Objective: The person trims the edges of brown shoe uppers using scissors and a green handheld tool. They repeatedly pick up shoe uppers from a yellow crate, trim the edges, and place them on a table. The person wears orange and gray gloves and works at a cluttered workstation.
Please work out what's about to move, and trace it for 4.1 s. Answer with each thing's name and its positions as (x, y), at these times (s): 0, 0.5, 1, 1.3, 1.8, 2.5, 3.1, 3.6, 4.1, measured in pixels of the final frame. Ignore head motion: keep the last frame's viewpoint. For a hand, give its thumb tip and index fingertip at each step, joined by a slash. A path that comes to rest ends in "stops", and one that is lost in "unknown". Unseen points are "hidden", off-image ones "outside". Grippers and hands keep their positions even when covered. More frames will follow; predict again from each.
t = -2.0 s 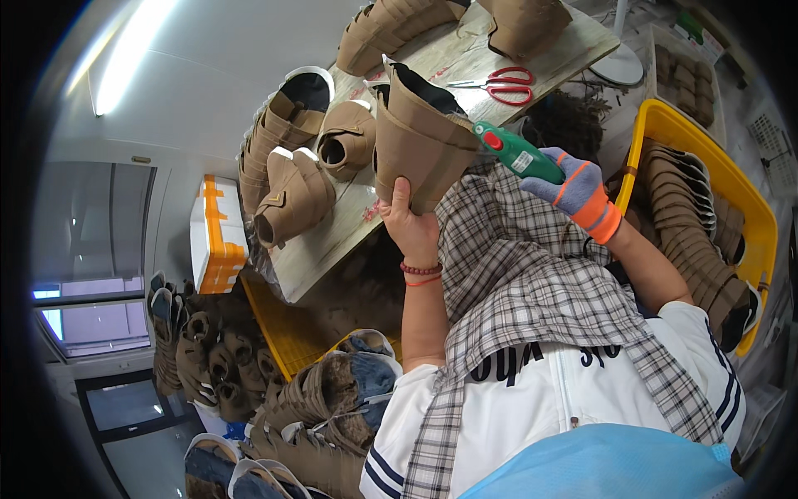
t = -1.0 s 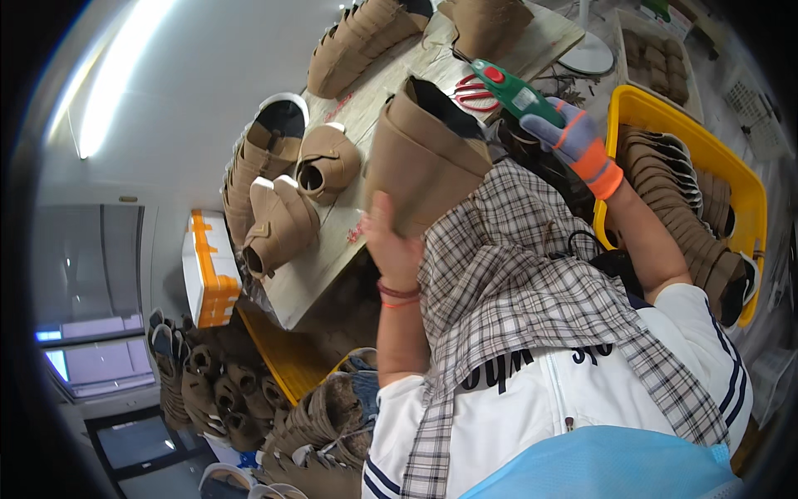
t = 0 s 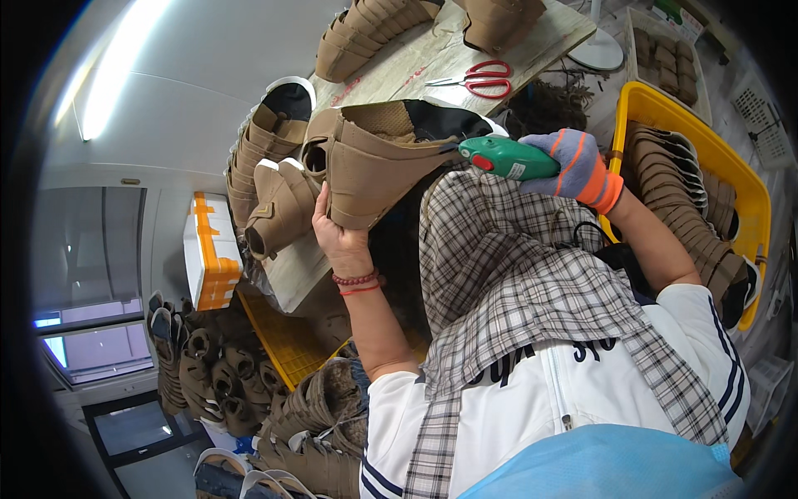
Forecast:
green electric cutter: (507, 158) (490, 138) (525, 111) (466, 139) (470, 116) (506, 109) (481, 172) (543, 120) (584, 115)
brown shoe upper: (387, 135) (397, 95) (419, 88) stops
brown shoe upper: (372, 177) (382, 139) (363, 94) (353, 135) (371, 120) (347, 183) (344, 204) (390, 64) (384, 89)
brown shoe upper: (497, 34) (497, 34) (497, 34) (497, 34) (497, 34) (497, 34) (497, 34) (497, 34) (496, 16)
left hand: (321, 188)/(331, 169) (365, 175)/(351, 157) (372, 120)/(371, 112) (339, 170)/(331, 154) (411, 170)/(408, 166) (300, 213)/(305, 188) (291, 226)/(296, 207) (419, 83)/(404, 89) (496, 34)/(466, 33)
right hand: (524, 188)/(523, 146) (500, 173)/(504, 133) (529, 142)/(538, 119) (479, 177)/(486, 141) (480, 150)/(486, 133) (515, 142)/(519, 110) (500, 201)/(495, 159) (544, 154)/(553, 122) (580, 141)/(591, 125)

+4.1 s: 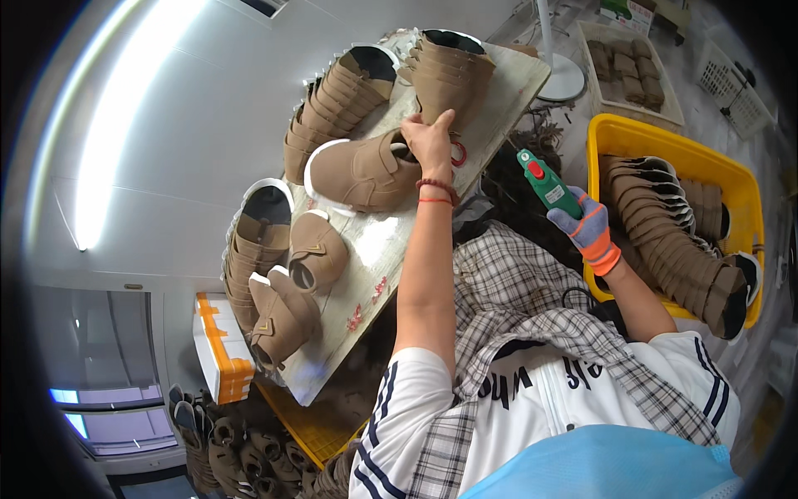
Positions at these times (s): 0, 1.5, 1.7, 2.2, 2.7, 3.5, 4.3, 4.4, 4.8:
green electric cutter: (549, 185) (548, 169) (545, 161) (469, 182) (442, 249) (409, 285) (383, 245) (400, 248) (420, 269)
brown shoe upper: (450, 66) (416, 81) (381, 83) (287, 221) (305, 278) (283, 318) (293, 234) (296, 238) (296, 256)
brown shoe upper: (448, 79) (411, 91) (376, 96) (290, 240) (311, 291) (303, 311) (317, 243) (321, 247) (317, 256)
brown shoe upper: (444, 99) (400, 107) (362, 123) (284, 303) (307, 346) (310, 379) (341, 326) (339, 327) (333, 326)
left hand: (449, 113)/(421, 116) (395, 125)/(391, 131) (339, 133)/(339, 128) (250, 301)/(248, 280) (273, 340)/(273, 321) (343, 368)/(309, 354) (407, 334)/(396, 325) (407, 334)/(393, 326) (404, 328)/(385, 321)
right hand: (548, 215)/(558, 190) (548, 193)/(555, 181) (546, 187)/(554, 173) (486, 213)/(490, 162) (468, 270)/(451, 228) (434, 320)/(420, 270) (403, 291)/(416, 256) (417, 290)/(428, 256) (436, 308)/(443, 272)

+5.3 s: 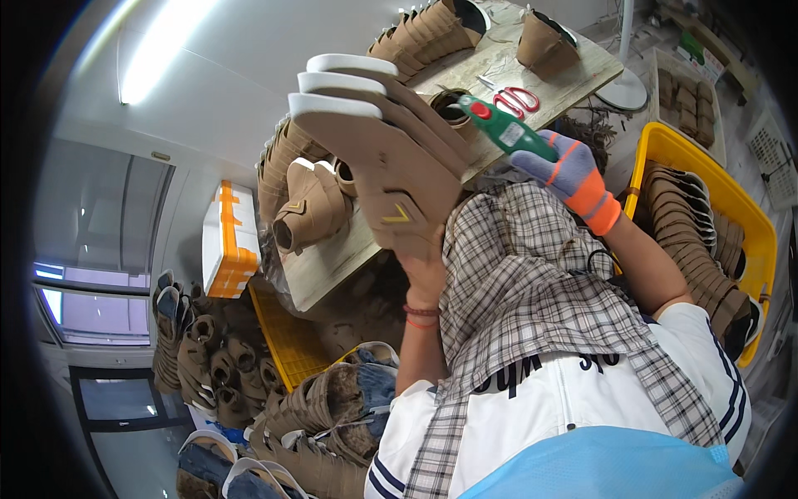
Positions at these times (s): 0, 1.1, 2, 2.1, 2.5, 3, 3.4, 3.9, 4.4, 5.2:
green electric cutter: (506, 130) (460, 161) (499, 114) (513, 134) (508, 151) (484, 170) (462, 152) (498, 140) (463, 162) (497, 110)
brown shoe upper: (405, 95) (416, 112) stops
brown shoe upper: (401, 121) (357, 125) (376, 138) (346, 144) (343, 150) (355, 146) (346, 123) (353, 138) stops
brown shoe upper: (397, 178) (362, 179) (370, 184) (340, 197) (332, 193) (341, 191) (323, 156) (295, 138) (362, 154) (389, 151)
left hand: (443, 225)/(428, 213) (383, 207)/(371, 200) (368, 226)/(354, 209) (304, 225)/(301, 200) (277, 198)/(287, 174) (281, 195)/(294, 165) (295, 172)/(293, 154) (311, 161)/(301, 162) (365, 185)/(349, 169) (398, 202)/(390, 192)
right hand: (517, 156)/(524, 151) (473, 197)/(480, 163) (508, 152)/(515, 131) (518, 170)/(526, 136) (520, 181)/(527, 137) (500, 203)/(502, 150) (476, 193)/(481, 144) (506, 178)/(513, 142) (478, 202)/(480, 161) (505, 151)/(511, 131)

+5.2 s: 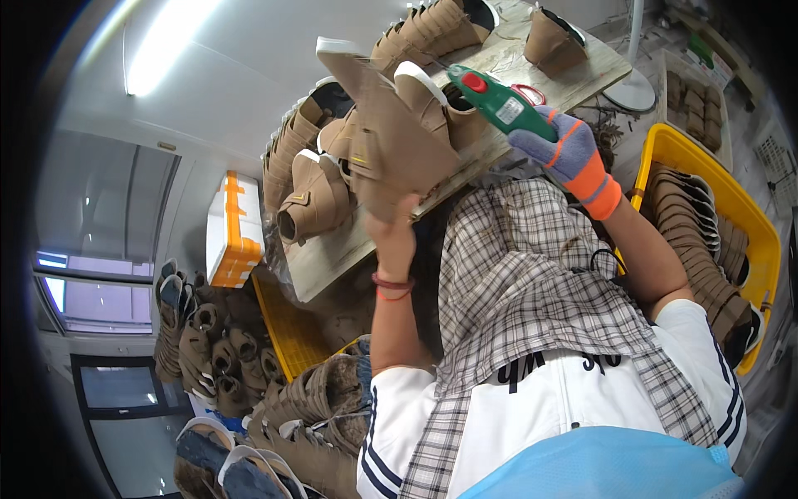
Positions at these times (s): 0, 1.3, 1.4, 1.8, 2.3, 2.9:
green electric cutter: (501, 105) (474, 176) (466, 175) (525, 137) (606, 127) (637, 141)
brown shoe upper: (393, 143) (349, 171) (343, 167) (299, 139) (333, 147) (333, 147)
left hand: (401, 194)/(392, 184) (296, 185)/(301, 159) (297, 186)/(302, 161) (314, 163)/(305, 163) (461, 102)/(461, 93) (538, 36)/(533, 36)
right hand: (508, 145)/(515, 127) (488, 211)/(489, 159) (480, 211)/(481, 160) (529, 172)/(536, 138) (601, 147)/(605, 147) (633, 153)/(635, 158)

